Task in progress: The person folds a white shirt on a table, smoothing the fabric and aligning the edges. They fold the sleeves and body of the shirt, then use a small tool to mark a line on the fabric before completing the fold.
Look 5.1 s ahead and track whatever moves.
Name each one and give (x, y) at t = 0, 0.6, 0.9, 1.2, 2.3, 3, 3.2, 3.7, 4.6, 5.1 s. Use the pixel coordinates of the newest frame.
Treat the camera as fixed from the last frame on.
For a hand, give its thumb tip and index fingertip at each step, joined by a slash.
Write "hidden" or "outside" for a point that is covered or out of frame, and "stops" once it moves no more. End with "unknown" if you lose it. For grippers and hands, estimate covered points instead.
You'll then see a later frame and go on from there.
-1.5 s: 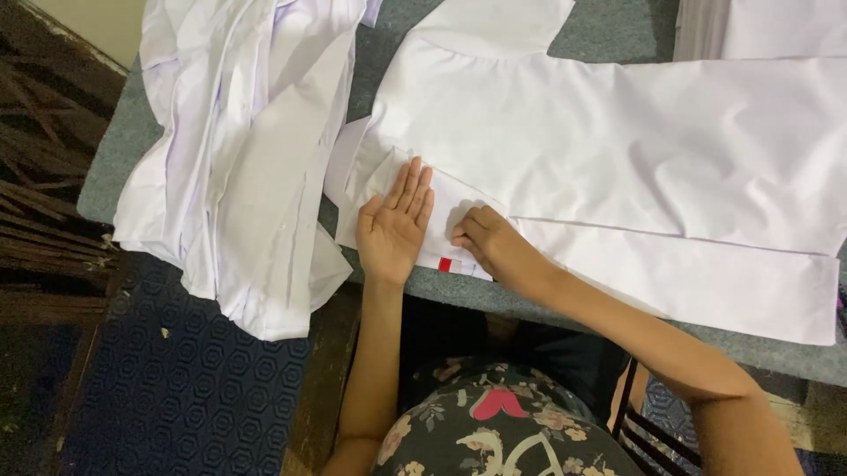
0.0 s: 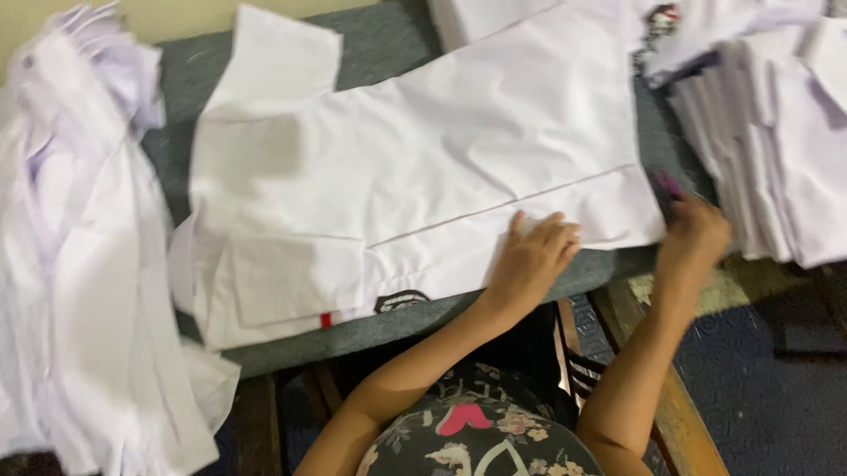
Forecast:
white short-sleeved shirt: (430, 185) (430, 185) (430, 185) (422, 187) (411, 190) (402, 193) (402, 190) (411, 184) (431, 181) (421, 182)
pink and black thread snips: (670, 186) (444, 230) (303, 293) (295, 303) (306, 301) (311, 301) (311, 299) (453, 234) (697, 223) (627, 193)
left hand: (574, 246)/(575, 232) (482, 335)/(497, 321) (301, 310)/(303, 298) (301, 310)/(298, 299) (309, 303)/(308, 302) (311, 302)/(310, 299) (312, 304)/(313, 296) (331, 334)/(323, 340) (571, 254)/(566, 245) (564, 230)/(562, 225)
right hand: (686, 214)/(673, 189) (477, 229)/(479, 225) (344, 284)/(340, 264) (341, 297)/(331, 277) (346, 302)/(344, 287) (346, 298)/(344, 285) (351, 298)/(347, 281) (487, 236)/(484, 215) (693, 239)/(717, 222) (642, 208)/(642, 191)

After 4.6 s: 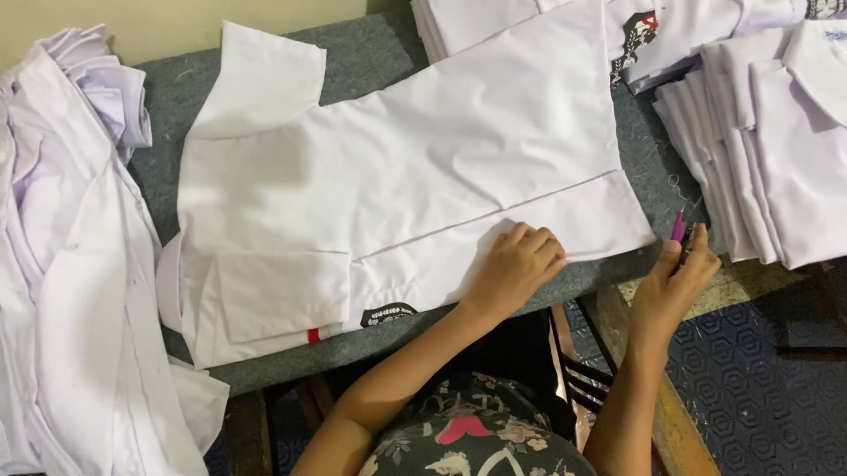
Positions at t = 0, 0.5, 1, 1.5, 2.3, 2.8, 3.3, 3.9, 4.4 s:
white short-sleeved shirt: (417, 192) (405, 195) (408, 198) (395, 193) (390, 201) (389, 205) (381, 202) (379, 204) (392, 200)
pink and black thread snips: (679, 230) (611, 201) hidden hidden hidden hidden hidden hidden hidden
left hand: (558, 262)/(553, 253) (548, 239)/(547, 234) (545, 333)/(556, 331) (266, 281)/(266, 259) (280, 283)/(236, 257) (275, 285)/(232, 256) stops
right hand: (679, 244)/(703, 227) (629, 214)/(628, 197) (621, 225)/(622, 211) (354, 341)/(334, 315) (522, 237)/(531, 203) (565, 225)/(597, 187) (332, 371)/(307, 333) (324, 357)/(311, 339) (293, 309)/(282, 268)

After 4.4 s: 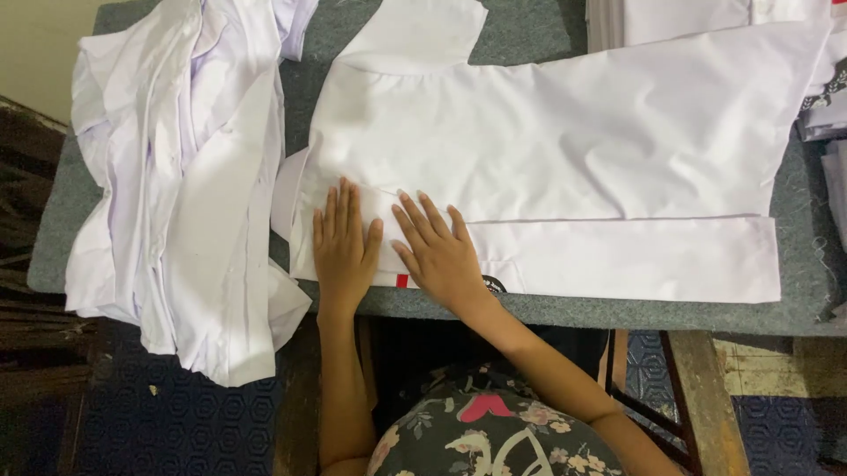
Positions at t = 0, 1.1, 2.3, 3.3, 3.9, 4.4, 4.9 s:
white short-sleeved shirt: (536, 169) (542, 175) (556, 189) (541, 194) (546, 185) (550, 209) (559, 219)
left hand: (379, 222)/(355, 187) (368, 222)/(357, 185) (305, 262)/(273, 237) (338, 75)/(333, 88) (356, 44)/(356, 55) (326, 126)/(332, 112) (345, 187)/(343, 184)
right hand: (393, 247)/(393, 206) (693, 245)/(736, 203) (833, 292)/(841, 292) (816, 37)/(830, 37) outside/(819, 71) (808, 141)/(820, 133) (750, 214)/(769, 204)

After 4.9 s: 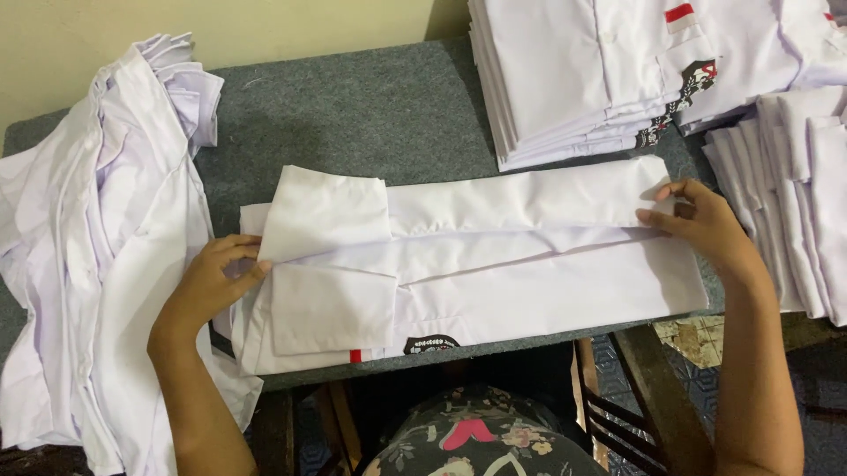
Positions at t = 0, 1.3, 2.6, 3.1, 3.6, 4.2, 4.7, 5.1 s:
left hand: (269, 263)/(271, 258) (269, 203)/(273, 193) (250, 214)/(225, 210) (255, 224)/(241, 198) (257, 211)/(255, 194) (258, 228)/(250, 197) (258, 230)/(235, 196) (262, 222)/(253, 200)
right hand: (644, 216)/(657, 204) (643, 159)/(666, 152) (651, 181)/(653, 179) (675, 172)/(663, 178) (648, 141)/(670, 159) (647, 154)/(652, 164) (656, 158)/(663, 164) (641, 174)/(663, 162)

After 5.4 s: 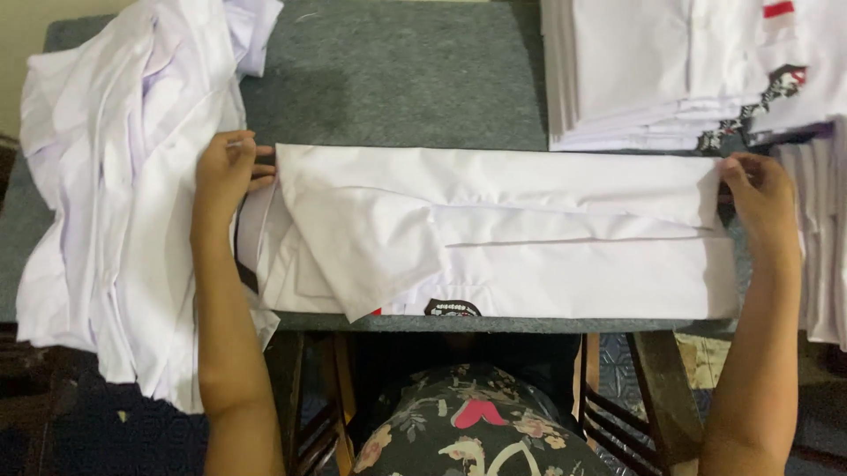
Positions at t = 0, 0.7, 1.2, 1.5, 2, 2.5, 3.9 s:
left hand: (252, 139)/(255, 135) (281, 128)/(278, 147) (283, 135)/(279, 139) (290, 137)/(276, 126) (432, 198)/(430, 155) (438, 198)/(426, 146) (357, 169)/(351, 134)
right hand: (723, 162)/(727, 161) (723, 159)/(742, 162) (727, 163)/(737, 155) (698, 165)/(729, 153) (412, 156)/(395, 129) (434, 192)/(432, 155) (653, 190)/(680, 158)

